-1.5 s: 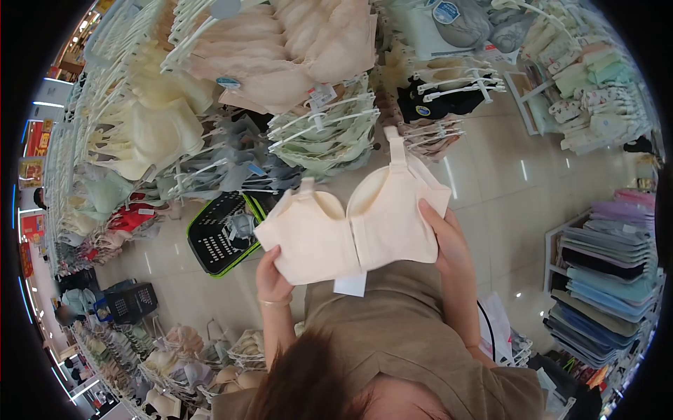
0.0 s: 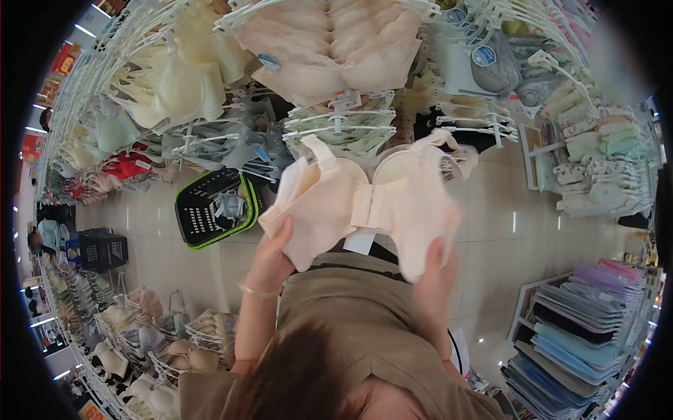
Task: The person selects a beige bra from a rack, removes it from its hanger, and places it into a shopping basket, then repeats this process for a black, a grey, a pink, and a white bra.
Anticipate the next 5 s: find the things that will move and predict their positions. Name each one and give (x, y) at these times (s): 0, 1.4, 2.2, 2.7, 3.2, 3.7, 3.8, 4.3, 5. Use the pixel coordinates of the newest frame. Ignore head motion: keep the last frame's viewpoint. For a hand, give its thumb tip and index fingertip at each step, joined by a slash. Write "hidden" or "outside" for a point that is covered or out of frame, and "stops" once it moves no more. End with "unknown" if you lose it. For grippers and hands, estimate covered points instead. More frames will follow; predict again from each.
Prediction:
pale pink bra: (366, 208) (200, 262) (158, 265) (183, 221) (209, 213) (210, 211) (210, 212) (221, 213) (216, 213)
left hand: (286, 218)/(298, 198) (172, 275)/(189, 256) (156, 275)/(159, 268) (185, 231)/(185, 232) (207, 218)/(203, 223) (224, 222)/(215, 211) (224, 223)/(218, 212) (236, 222)/(228, 217) (209, 218)/(206, 217)
right hand: (433, 235)/(439, 204) (195, 268)/(203, 233) (159, 264)/(167, 248) (185, 218)/(188, 211) (213, 212)/(216, 208) (217, 212)/(214, 209) (220, 213)/(216, 211) (233, 215)/(225, 214) (210, 218)/(204, 211)

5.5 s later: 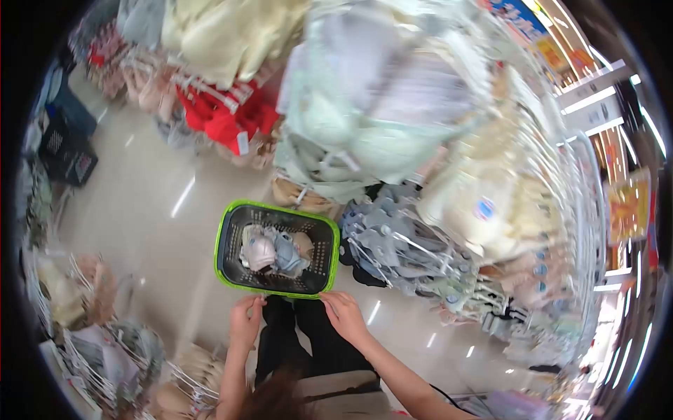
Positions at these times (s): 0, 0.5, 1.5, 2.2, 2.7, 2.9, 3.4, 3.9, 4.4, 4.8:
cream white bra: (471, 208) (471, 208) (471, 208) (476, 238) (462, 275) (456, 275) (436, 279) (433, 287) (437, 293) (440, 292)
white plastic clip hanger: hidden (532, 181) (532, 181) (525, 200) (513, 230) (506, 233) (492, 227) (500, 224) (509, 230) (510, 229)
left hand: (260, 302)/(261, 297) (328, 353)/(330, 349) (441, 327)/(441, 321) (529, 191)/(525, 162) (511, 223)/(506, 217) (483, 243)/(476, 239) (434, 285)/(418, 254) (420, 285)/(428, 269) (448, 311)/(436, 287) (445, 309)/(435, 290)
right hand: (328, 304)/(325, 295) (417, 358)/(420, 349) (479, 339)/(483, 329) (554, 254)/(568, 246) (550, 271)/(553, 267) (550, 276)/(549, 269) (505, 298)/(508, 282) (488, 314)/(485, 301) unknown

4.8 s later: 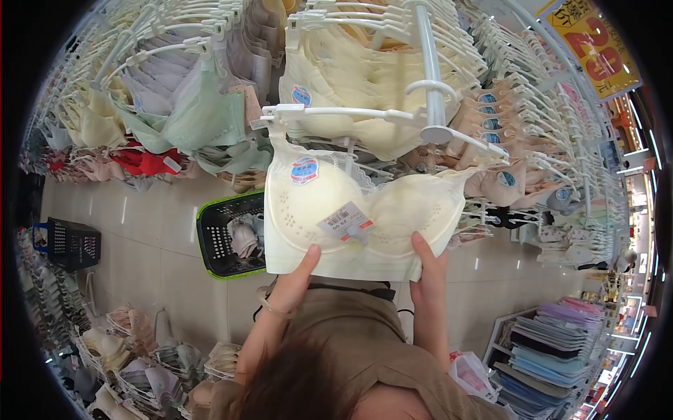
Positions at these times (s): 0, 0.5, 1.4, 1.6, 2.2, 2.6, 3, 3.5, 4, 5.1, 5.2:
cream white bra: (360, 224) (361, 221) (372, 202) (363, 197) (346, 198) (348, 216) (335, 239) (383, 215) (390, 214) (404, 334) (399, 345)
white plastic clip hanger: (408, 119) (406, 119) (412, 137) (410, 126) (404, 134) (404, 137) (403, 120) (370, 131) (359, 124) (443, 148) (443, 148)
left hand: (313, 247)/(312, 227) (316, 245)/(313, 225) (297, 215)/(283, 166) (290, 195)/(294, 182) (277, 189)/(273, 164) (286, 190)/(290, 184) (298, 198)/(304, 199) (379, 194)/(386, 185) (413, 183)/(410, 173) (414, 293)/(418, 308) (411, 293)/(417, 307)
right hand: (416, 235)/(423, 217) (416, 233)/(424, 215) (411, 225)/(419, 206) (426, 218)/(451, 200) (271, 167)/(269, 146) (262, 170)/(267, 151) (306, 174)/(294, 136) (433, 157)/(427, 135) (422, 173)/(422, 160) (434, 329)/(400, 295) (435, 348)/(399, 311)

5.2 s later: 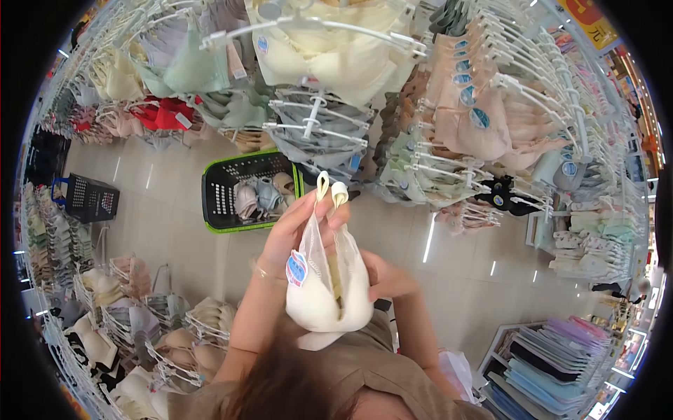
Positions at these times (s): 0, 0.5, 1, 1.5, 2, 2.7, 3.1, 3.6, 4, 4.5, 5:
cream white bra: (329, 289) (346, 296) (283, 290) (242, 273) (251, 262) (284, 253) (291, 257) (281, 236) (290, 222) (220, 237) (222, 228)
left hand: (309, 193)/(315, 214) (269, 211)/(282, 223) (252, 224)/(289, 232) (195, 256)/(218, 241) (197, 259)/(220, 237) (225, 251)/(238, 227) (234, 253)/(246, 229) (221, 227)/(235, 208) (220, 217)/(241, 206) (227, 221)/(244, 212) (220, 238)/(235, 217)
right hand: (361, 296)/(333, 246) (400, 287)/(397, 258) (300, 311)/(287, 267) (303, 293)/(311, 272) (339, 265)/(324, 255) (366, 262)/(366, 248) (375, 268)/(369, 256) (365, 250)/(366, 237) (287, 262)/(294, 239) (213, 308)/(185, 289) (237, 285)/(213, 257)

